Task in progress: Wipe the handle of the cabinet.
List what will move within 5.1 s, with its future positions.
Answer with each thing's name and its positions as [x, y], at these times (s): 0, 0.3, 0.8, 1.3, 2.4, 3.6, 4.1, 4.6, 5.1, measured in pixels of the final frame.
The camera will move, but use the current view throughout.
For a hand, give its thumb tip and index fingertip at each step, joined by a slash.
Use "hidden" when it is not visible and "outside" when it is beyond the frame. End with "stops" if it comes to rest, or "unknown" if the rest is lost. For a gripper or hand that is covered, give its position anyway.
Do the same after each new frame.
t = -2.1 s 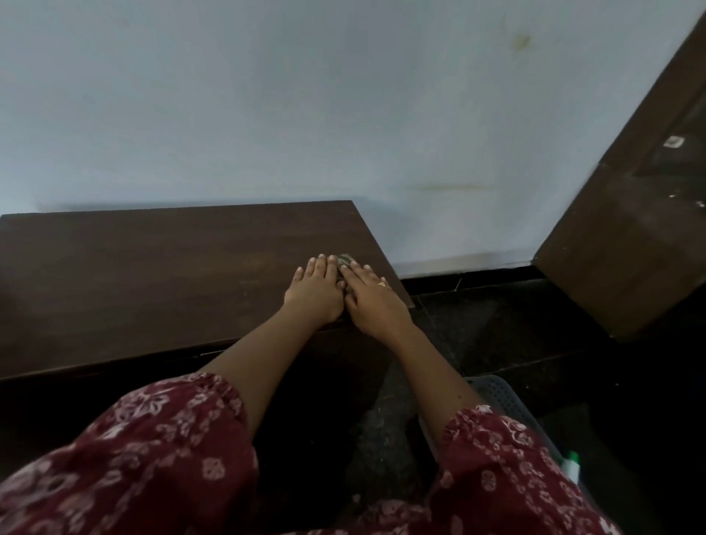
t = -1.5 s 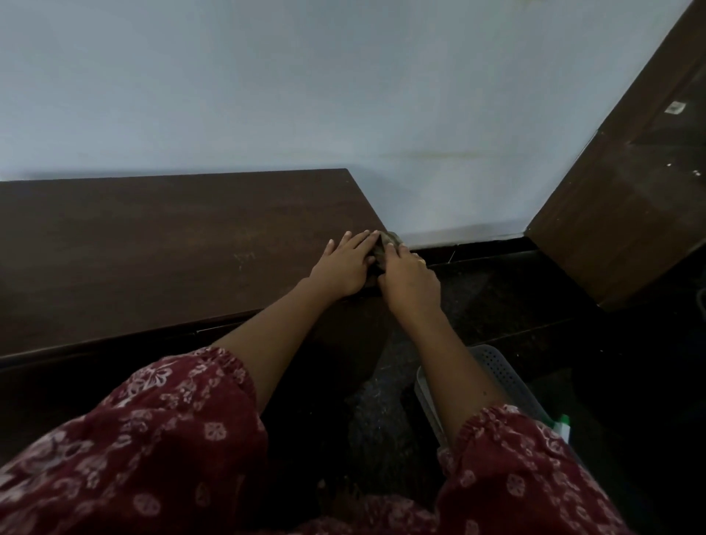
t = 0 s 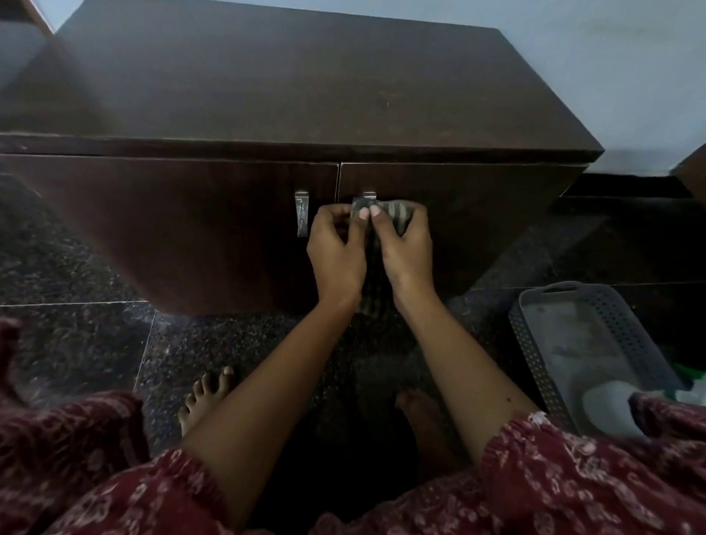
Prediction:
green checkered rag: [378, 229] [374, 227] [373, 228] [374, 242] [367, 252] [374, 229] [360, 239] [306, 217] [309, 221]
left hand: [361, 207]/[355, 208] [356, 202]/[351, 209] [357, 205]/[351, 209] [357, 220]/[353, 224] [351, 235]/[345, 237] [360, 211]/[356, 212] [340, 231]/[338, 233] [286, 201]/[282, 207] [290, 203]/[287, 210]
right hand: [374, 206]/[386, 204] [368, 203]/[381, 201] [369, 203]/[382, 201] [369, 219]/[381, 219] [365, 235]/[376, 231] [375, 210]/[391, 207] [354, 225]/[370, 223] [301, 195]/[323, 196] [306, 196]/[325, 198]

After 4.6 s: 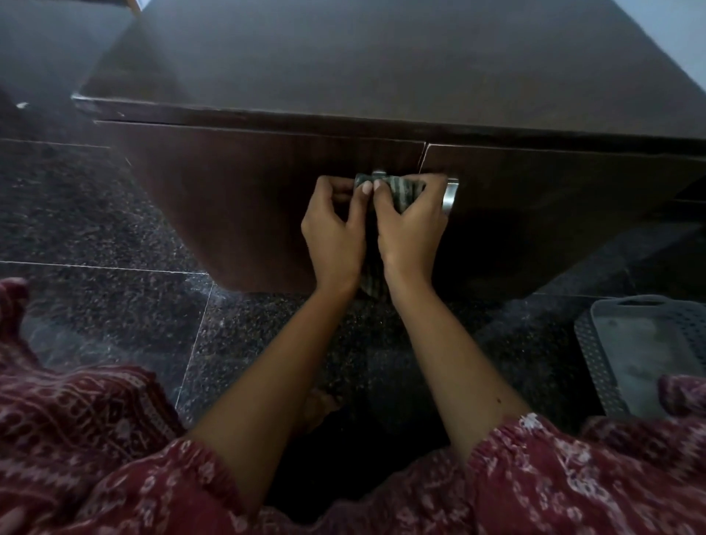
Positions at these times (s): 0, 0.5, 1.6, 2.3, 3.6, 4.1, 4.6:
green checkered rag: [382, 201] [384, 205] [381, 225] [375, 235] [382, 219] [382, 207] [388, 230]
left hand: [363, 182]/[357, 189] [367, 185]/[362, 192] [362, 213]/[358, 214] [360, 220]/[356, 220] [365, 204]/[358, 206] [368, 188]/[361, 191] [372, 216]/[363, 220]
right hand: [379, 177]/[402, 179] [384, 178]/[403, 182] [382, 215]/[397, 214] [377, 222]/[392, 220] [382, 206]/[398, 205] [389, 185]/[405, 187] [390, 213]/[405, 213]

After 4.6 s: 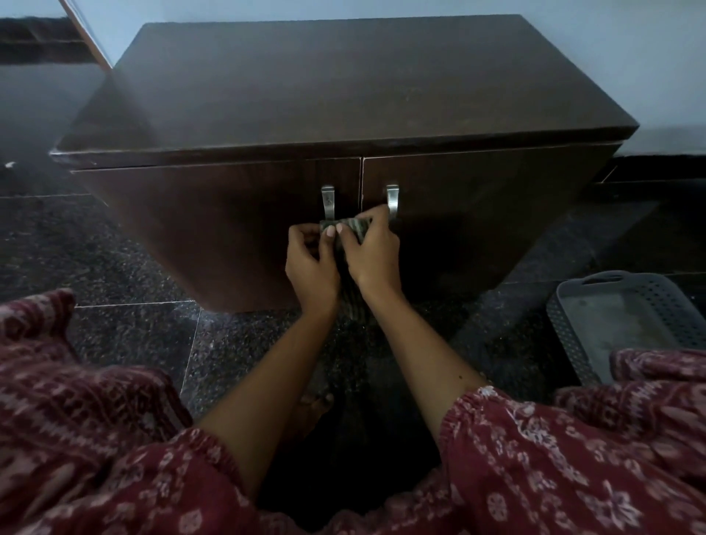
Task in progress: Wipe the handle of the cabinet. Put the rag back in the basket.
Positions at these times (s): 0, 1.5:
green checkered rag: [344, 236] [664, 328]
left hand: [327, 225]/[322, 230] [667, 314]/[679, 301]
right hand: [343, 221]/[357, 220] [687, 333]/outside

